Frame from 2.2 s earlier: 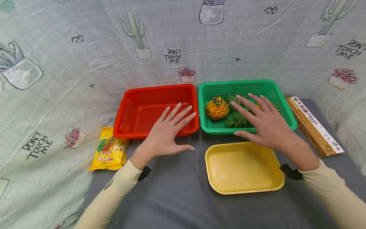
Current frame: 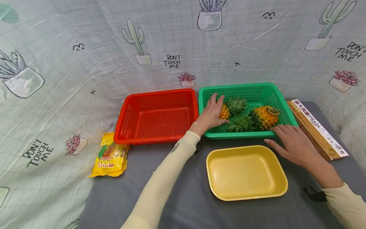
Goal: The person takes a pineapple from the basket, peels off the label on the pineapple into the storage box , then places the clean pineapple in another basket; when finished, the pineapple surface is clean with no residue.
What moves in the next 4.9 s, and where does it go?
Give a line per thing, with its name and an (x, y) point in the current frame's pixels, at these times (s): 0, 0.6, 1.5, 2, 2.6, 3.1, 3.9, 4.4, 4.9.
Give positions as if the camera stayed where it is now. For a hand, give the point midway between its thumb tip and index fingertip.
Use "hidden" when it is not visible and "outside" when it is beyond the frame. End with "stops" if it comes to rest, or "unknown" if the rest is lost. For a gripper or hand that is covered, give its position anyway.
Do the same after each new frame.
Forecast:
small pineapple: (226, 111) (226, 111) (228, 111) (228, 111) (229, 111) (229, 110) (227, 106) (223, 110) (211, 126)
round black and yellow label: hidden hidden hidden hidden hidden (224, 104) (221, 102) (215, 107) (202, 123)
left hand: (226, 108) (224, 109) (223, 115) (223, 115) (224, 116) (223, 113) (221, 108) (218, 113) (206, 129)

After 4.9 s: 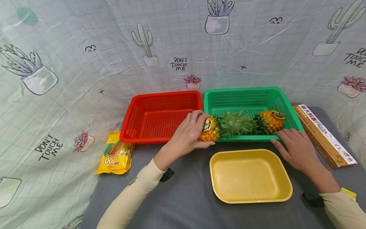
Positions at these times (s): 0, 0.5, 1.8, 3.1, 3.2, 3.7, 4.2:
small pineapple: (216, 128) (202, 143) (178, 162) stops
round black and yellow label: (207, 125) (191, 139) (168, 158) (167, 159) stops
left hand: (211, 131) (196, 145) (173, 164) stops
right hand: (272, 138) (272, 138) (273, 138) (252, 133) (253, 133) (223, 141) (193, 151)

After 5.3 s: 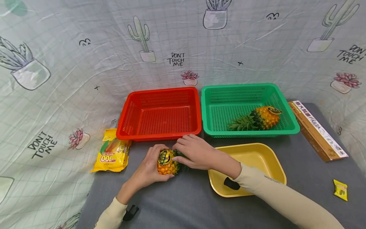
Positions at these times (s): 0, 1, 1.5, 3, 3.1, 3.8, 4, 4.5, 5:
round black and yellow label: (165, 158) (163, 158) (164, 158) (193, 153) (195, 153) (217, 163) (221, 166) (222, 169) (222, 170)
right hand: (172, 156) (167, 156) (166, 153) (194, 150) (196, 150) (219, 159) (221, 162) (222, 165) (223, 166)

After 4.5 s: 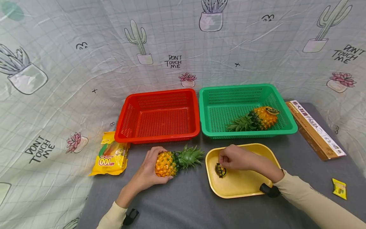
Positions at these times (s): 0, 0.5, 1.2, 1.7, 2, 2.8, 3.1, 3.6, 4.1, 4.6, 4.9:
right hand: (221, 166) (222, 167) (224, 167) (224, 167) (224, 167) (223, 165) (221, 161) (230, 147) (232, 139) (248, 136) (252, 136)

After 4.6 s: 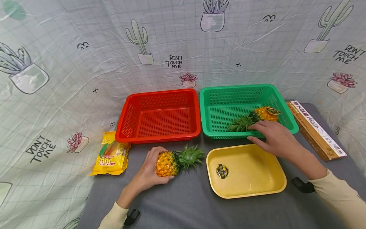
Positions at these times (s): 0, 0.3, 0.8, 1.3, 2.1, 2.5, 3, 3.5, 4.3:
small pineapple: (174, 162) (174, 162) (175, 163) (173, 163) (166, 155) (166, 139) (168, 121) (167, 114) (165, 120)
left hand: (169, 165) (169, 165) (169, 164) (167, 165) (159, 157) (160, 140) (162, 123) (161, 115) (159, 121)

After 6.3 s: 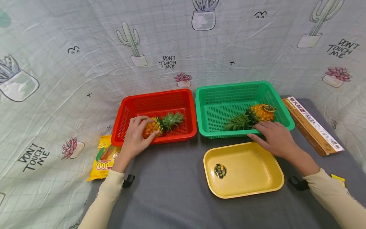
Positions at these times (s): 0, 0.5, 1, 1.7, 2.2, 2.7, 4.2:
small pineapple: (253, 116) (253, 116) (253, 116) (252, 117) (252, 118) (252, 117) (218, 125)
left hand: (155, 129) (159, 139) stops
right hand: (251, 134) (251, 134) (257, 114) (252, 118) (253, 118) (253, 118) (220, 125)

